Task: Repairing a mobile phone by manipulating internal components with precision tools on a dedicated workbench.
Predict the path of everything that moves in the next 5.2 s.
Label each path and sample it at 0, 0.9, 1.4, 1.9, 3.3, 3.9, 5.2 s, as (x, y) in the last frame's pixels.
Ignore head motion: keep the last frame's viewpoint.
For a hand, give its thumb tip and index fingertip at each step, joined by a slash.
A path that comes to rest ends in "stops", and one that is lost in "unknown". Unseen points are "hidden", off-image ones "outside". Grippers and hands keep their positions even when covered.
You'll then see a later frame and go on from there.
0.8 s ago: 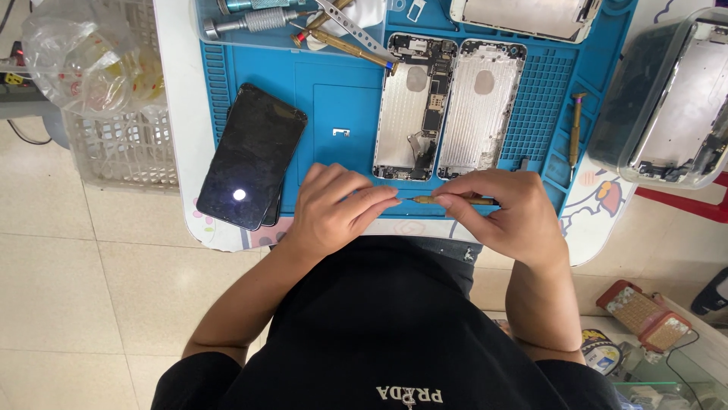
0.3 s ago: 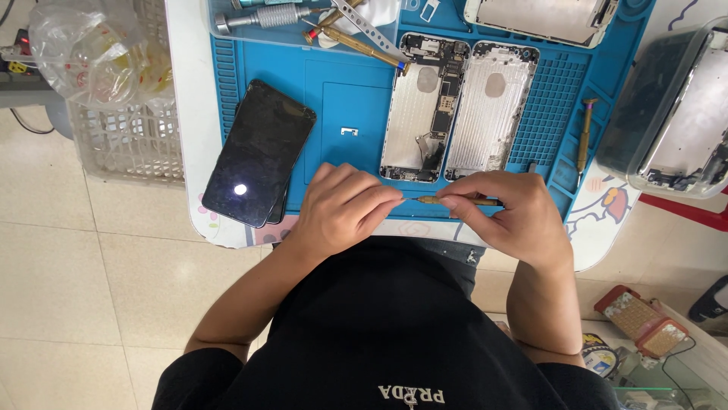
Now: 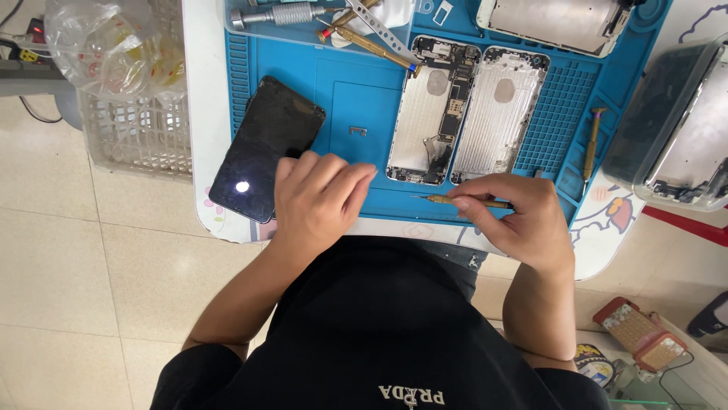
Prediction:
gold precision screwdriver: (469, 202) (484, 191) (470, 177) (459, 183) hidden hidden hidden
left hand: (373, 177)/(371, 173) (363, 170)/(361, 152) (395, 186)/(403, 167) (399, 188)/(406, 165) (393, 189)/(405, 160) (394, 188)/(400, 166) (396, 189)/(402, 166)
right hand: (457, 200)/(458, 190) (474, 194)/(476, 180) (466, 174)/(462, 172) (440, 178)/(443, 175) (421, 202)/(396, 171) (406, 198)/(409, 159) (421, 201)/(410, 162)

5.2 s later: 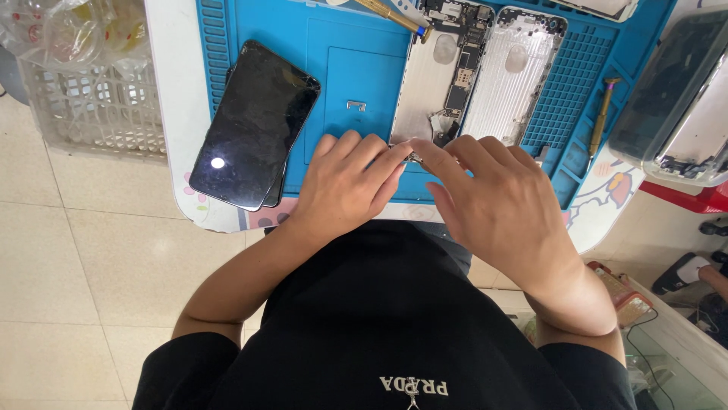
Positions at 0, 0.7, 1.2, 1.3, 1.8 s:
gold precision screwdriver: hidden (459, 173) (474, 180) stops
left hand: (400, 169)/(407, 144) (404, 172)/(410, 141) (411, 183)/(416, 160) (412, 184)/(416, 161) (408, 180)/(410, 164)
right hand: (430, 183)/(420, 140) (451, 176)/(447, 162) (458, 185)/(457, 167) (459, 184)/(458, 166) (452, 185)/(451, 168)

